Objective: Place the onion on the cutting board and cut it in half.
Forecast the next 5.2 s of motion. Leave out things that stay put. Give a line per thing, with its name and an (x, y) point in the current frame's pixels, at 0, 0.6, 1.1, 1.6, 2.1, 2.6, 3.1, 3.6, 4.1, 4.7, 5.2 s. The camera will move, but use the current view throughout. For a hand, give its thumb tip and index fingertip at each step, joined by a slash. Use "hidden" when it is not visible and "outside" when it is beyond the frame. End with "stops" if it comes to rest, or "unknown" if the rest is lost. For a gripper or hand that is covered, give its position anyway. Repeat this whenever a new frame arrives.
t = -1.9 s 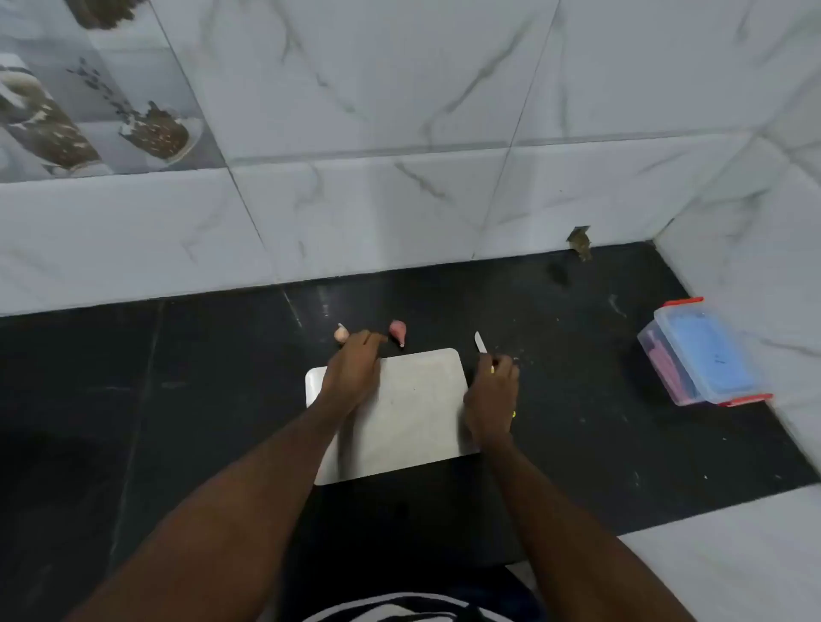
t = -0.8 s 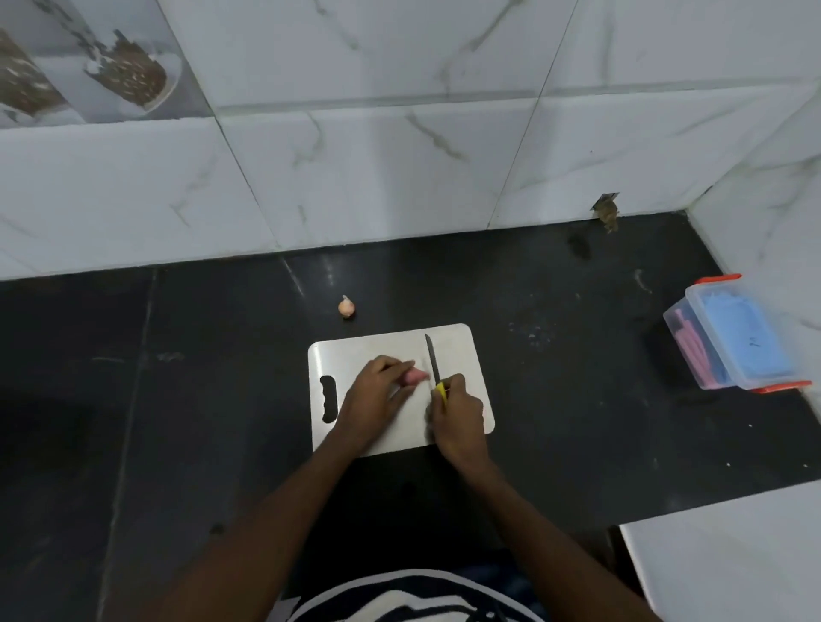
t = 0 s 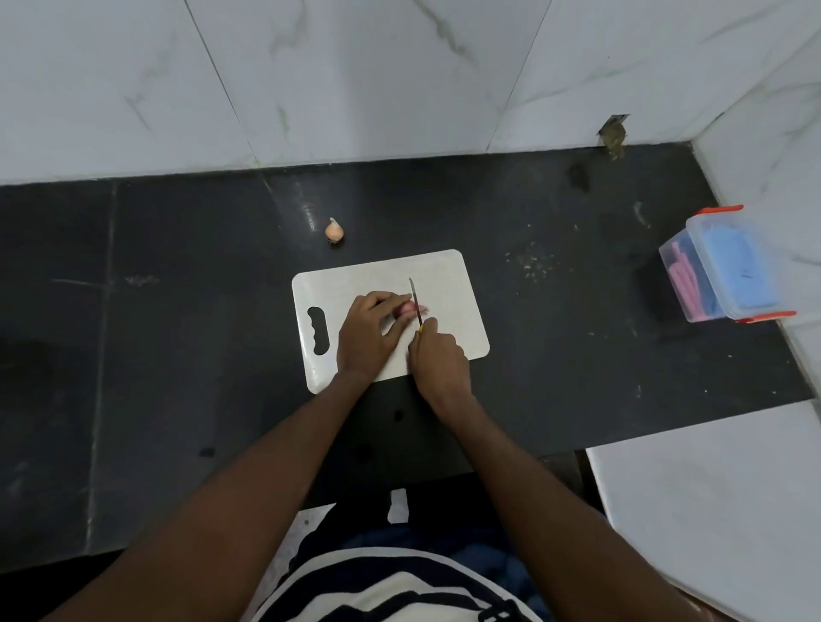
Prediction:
yellow-handled knife: (419, 321) (420, 327) (417, 321) (421, 342) (441, 329) (431, 322) (417, 316) (412, 307) (410, 307) (425, 336) (447, 324)
left hand: (409, 311)/(405, 297) (410, 310)/(405, 295) (409, 306)/(406, 292) (405, 300)/(410, 288) (404, 311)/(399, 301) (408, 308)/(403, 299) (406, 311)/(399, 295) (405, 308)/(401, 295) (403, 309)/(400, 295) (401, 305)/(394, 284) (404, 306)/(398, 293)
right hand: (420, 334)/(429, 334) (424, 343)/(428, 344) (428, 344)/(427, 340) (439, 375)/(434, 366) (452, 352)/(455, 334) (431, 331)/(440, 338) (419, 326)/(430, 328) (423, 330)/(426, 321) (421, 331)/(422, 322) (429, 351)/(435, 353) (449, 336)/(454, 312)

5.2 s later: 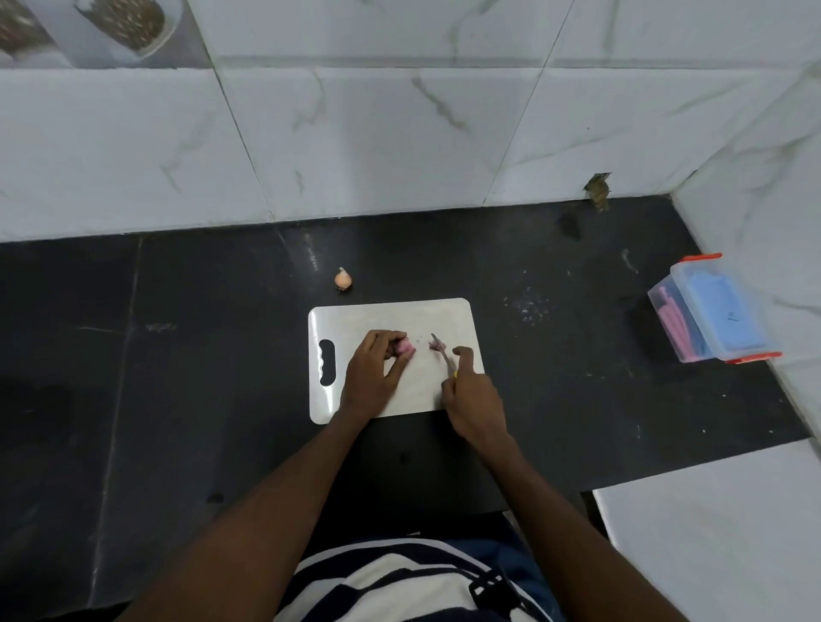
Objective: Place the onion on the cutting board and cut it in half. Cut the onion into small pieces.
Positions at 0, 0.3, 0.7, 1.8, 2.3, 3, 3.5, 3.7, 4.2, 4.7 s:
red onion: (403, 345) (404, 347) (403, 348) (357, 325) stops
small pale onion: (343, 280) (343, 280) (343, 280) (343, 280) (393, 285) (416, 351) (414, 350) (414, 350) stops
yellow-handled knife: (450, 367) (452, 363) (456, 359) (435, 354) (451, 363) (432, 362) (426, 364) (422, 359) (422, 364) (431, 388)
left hand: (409, 350)/(403, 337) (410, 351)/(403, 339) (410, 353)/(405, 335) (346, 281)/(336, 286) (394, 294)/(394, 277) (421, 354)/(418, 342) (417, 355)/(415, 338) (414, 353)/(412, 339) (414, 353)/(409, 339) (404, 348)/(407, 336)
right hand: (453, 379)/(457, 356) (454, 370)/(455, 335) (452, 367)/(466, 335) (432, 359)/(436, 339) (443, 364)/(451, 386) (431, 370)/(442, 380) (428, 373)/(439, 382) (425, 367)/(435, 376) (426, 375)/(431, 380) (449, 411)/(445, 410)

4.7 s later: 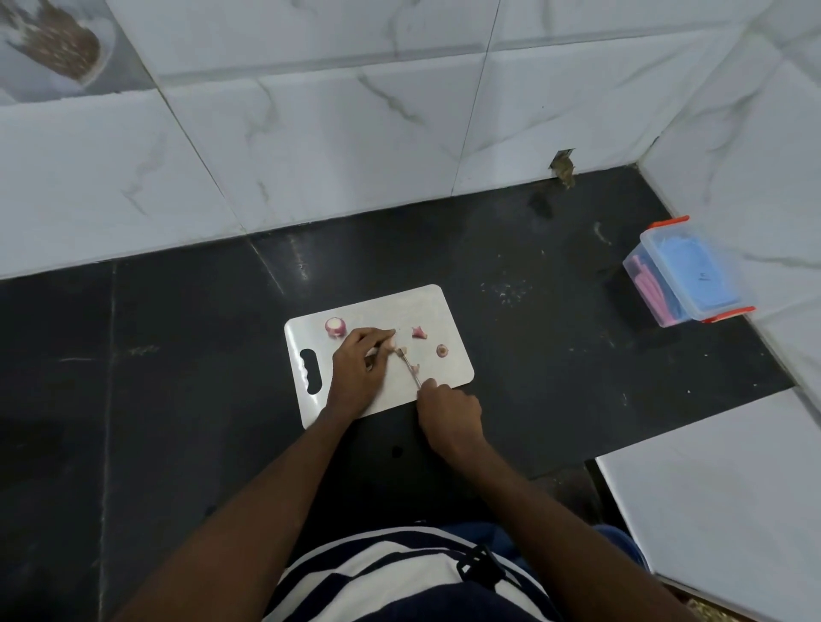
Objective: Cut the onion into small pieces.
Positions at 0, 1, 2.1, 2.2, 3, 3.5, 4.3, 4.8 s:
small pale onion: (389, 344) (391, 346) (382, 346) (383, 345) (382, 345) (378, 344) (372, 346) (364, 346)
yellow-handled knife: (416, 380) (442, 355) (393, 353) (391, 353) (382, 343) (390, 369) (490, 361) (463, 331)
left hand: (385, 343)/(387, 332) (393, 348)/(390, 339) (381, 348)/(377, 336) (381, 347)/(377, 336) (382, 345)/(380, 336) (377, 342)/(375, 335) (375, 350)/(367, 338) (371, 346)/(346, 334)
right hand: (435, 400)/(432, 399) (440, 360)/(448, 335) (399, 364)/(411, 374) (398, 364)/(410, 374) (399, 369)/(403, 368) (414, 400)/(413, 394) (437, 377)/(443, 369) (398, 365)/(414, 338)

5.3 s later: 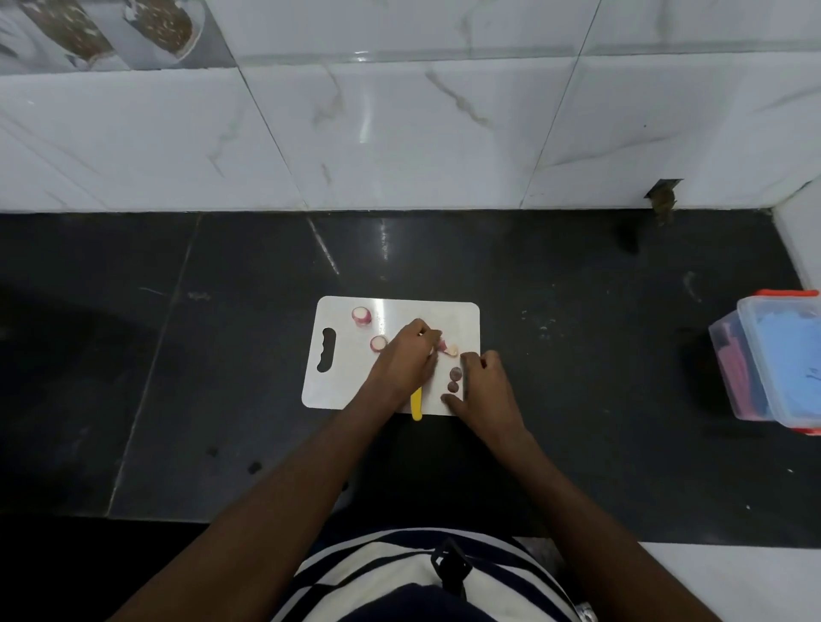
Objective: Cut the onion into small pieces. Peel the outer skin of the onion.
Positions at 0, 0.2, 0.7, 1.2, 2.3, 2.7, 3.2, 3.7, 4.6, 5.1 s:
yellow-handled knife: (416, 392) (416, 392) (416, 392) (401, 340) (262, 321) (186, 321) (178, 325) (168, 340) (204, 350) (194, 348)
left hand: (430, 347)/(438, 333) (430, 349)/(440, 342) (390, 355)/(372, 328) (389, 359)/(384, 344) (392, 336)/(402, 323) (388, 346)/(393, 333) (382, 340)/(392, 323) (377, 341)/(386, 323) (376, 345)/(381, 329) (377, 345)/(382, 329)
right hand: (446, 394)/(463, 364) (456, 376)/(460, 355) (414, 381)/(426, 362) (413, 386)/(421, 365) (414, 337)/(406, 358) (390, 336)/(391, 361) (385, 334)/(386, 344) (377, 345)/(400, 357) (387, 345)/(393, 345) (384, 343)/(395, 349)

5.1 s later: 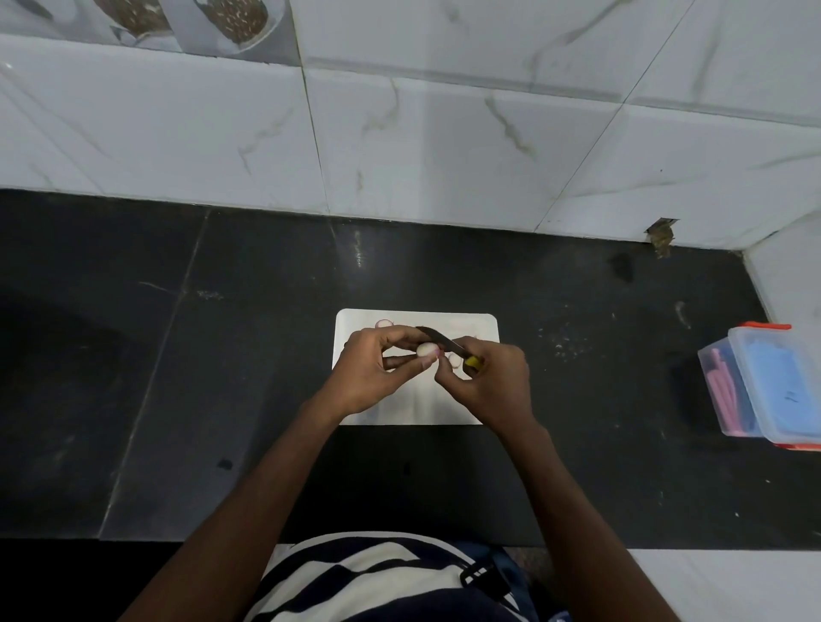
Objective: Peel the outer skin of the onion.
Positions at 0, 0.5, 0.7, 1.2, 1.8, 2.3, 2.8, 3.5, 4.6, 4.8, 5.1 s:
small pale onion: (427, 350) (428, 355) (427, 357) (429, 361) (425, 364) (434, 368) (432, 363) (436, 374) (440, 363) (449, 364) (447, 370)
yellow-handled knife: (464, 357) (467, 351) (467, 350) (464, 352) (467, 354) (477, 357) (479, 361) (498, 363) (480, 359) (476, 364) (468, 369)
left hand: (428, 356)/(431, 340) (429, 359)/(434, 344) (429, 360)/(434, 348) (430, 365)/(433, 343) (427, 360)/(431, 352) (436, 365)/(435, 354) (429, 361)/(435, 356) (439, 372)/(439, 363) (436, 360)/(437, 356) (447, 361)/(444, 361) (435, 367)/(443, 368)
right hand: (440, 354)/(448, 361) (438, 349)/(444, 354) (438, 349)/(443, 355) (437, 354)/(442, 358) (436, 353)/(439, 363) (445, 356)/(452, 364) (445, 357)/(452, 371) (463, 364)/(478, 382) (450, 364)/(456, 356) stops

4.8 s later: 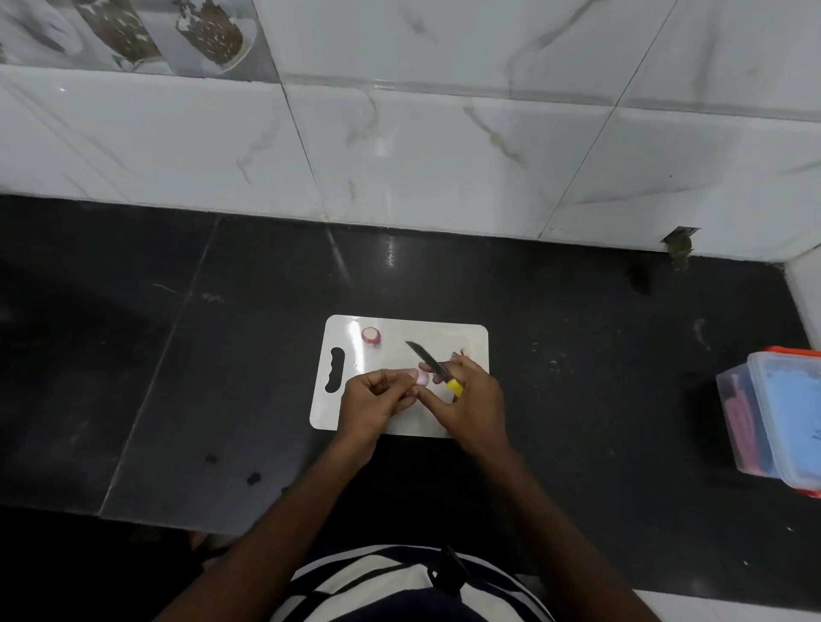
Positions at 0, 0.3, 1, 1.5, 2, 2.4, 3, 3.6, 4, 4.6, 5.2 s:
red onion: (371, 336) (371, 336) (371, 336) (371, 336) (370, 336) (353, 349) (389, 365) (392, 355) stops
small pale onion: (421, 377) (418, 383) (436, 369) (478, 367) (407, 351) (389, 354) hidden hidden hidden hidden hidden
yellow-handled knife: (448, 378) (438, 383) (469, 372) (508, 380) (428, 346) (395, 344) (414, 367) (399, 362) (403, 360) (406, 367) (414, 375)
left hand: (418, 374)/(418, 373) (407, 379)/(415, 380) (419, 377)/(426, 370) (449, 352)/(434, 345) (378, 348)/(373, 326) (364, 358)/(351, 348) (375, 363)/(394, 357) (379, 360)/(394, 350) (383, 361)/(396, 348) (392, 370)/(396, 348) (387, 369)/(392, 339)
right hand: (414, 384)/(427, 370) (418, 382)/(421, 369) (445, 365)/(441, 362) (480, 367)/(482, 374) (400, 354)/(409, 341) (384, 356)/(395, 344) (387, 365)/(393, 354) (399, 368)/(393, 388) (407, 368)/(399, 392) (376, 380)/(398, 387) (380, 376)/(409, 392)

